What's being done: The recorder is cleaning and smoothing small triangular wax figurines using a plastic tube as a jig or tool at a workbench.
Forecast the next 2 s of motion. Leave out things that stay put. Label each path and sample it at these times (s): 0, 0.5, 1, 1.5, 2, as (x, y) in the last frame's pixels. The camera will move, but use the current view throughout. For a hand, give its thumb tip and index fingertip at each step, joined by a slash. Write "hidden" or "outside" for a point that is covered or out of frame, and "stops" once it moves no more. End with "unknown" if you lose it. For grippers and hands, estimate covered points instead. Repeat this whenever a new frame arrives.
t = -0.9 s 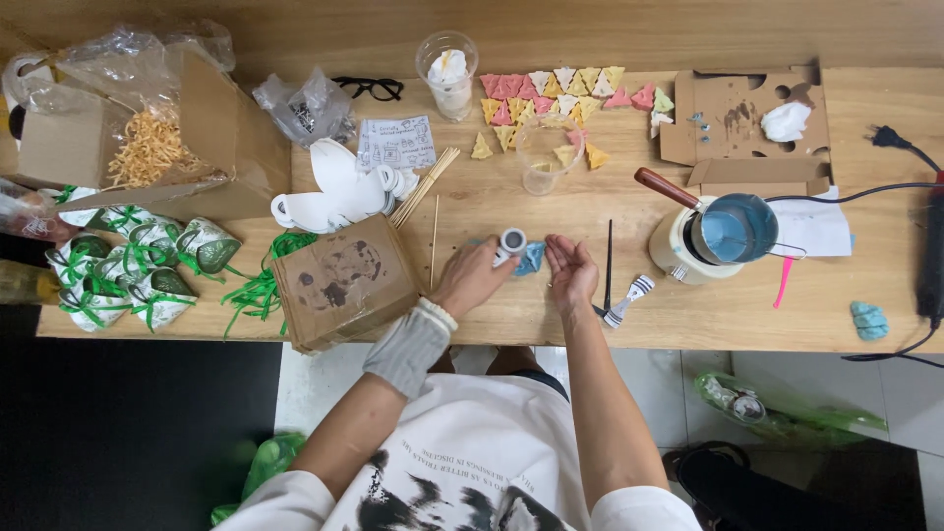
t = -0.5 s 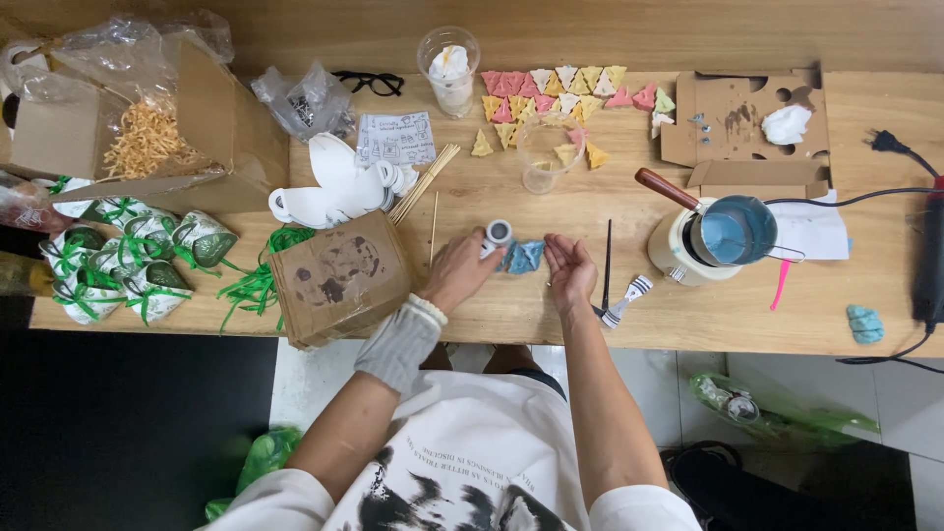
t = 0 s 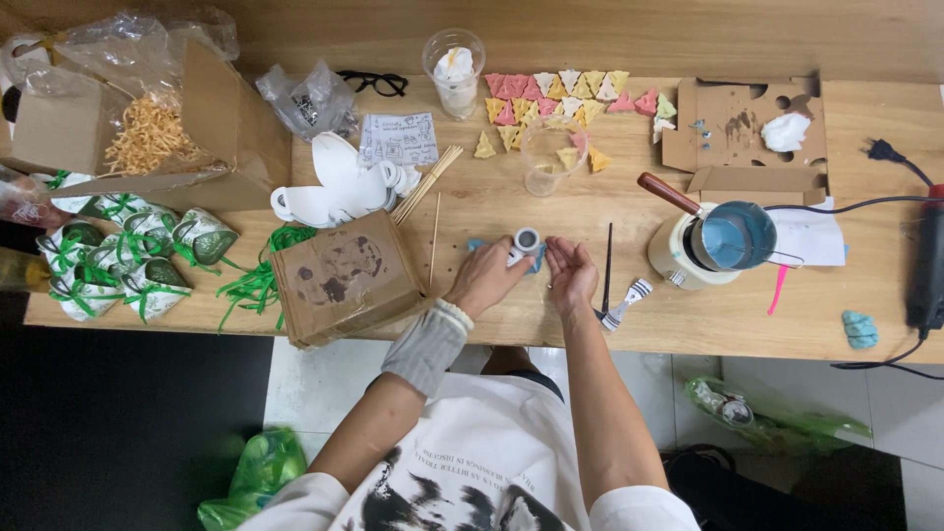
white plastic tube: (522, 245) (454, 243) (535, 255) (459, 244) (489, 256)
left hand: (532, 259)/(514, 252) (469, 255)/(457, 249) (540, 271)/(525, 256) (473, 256)/(460, 254) (498, 268)/(486, 261)

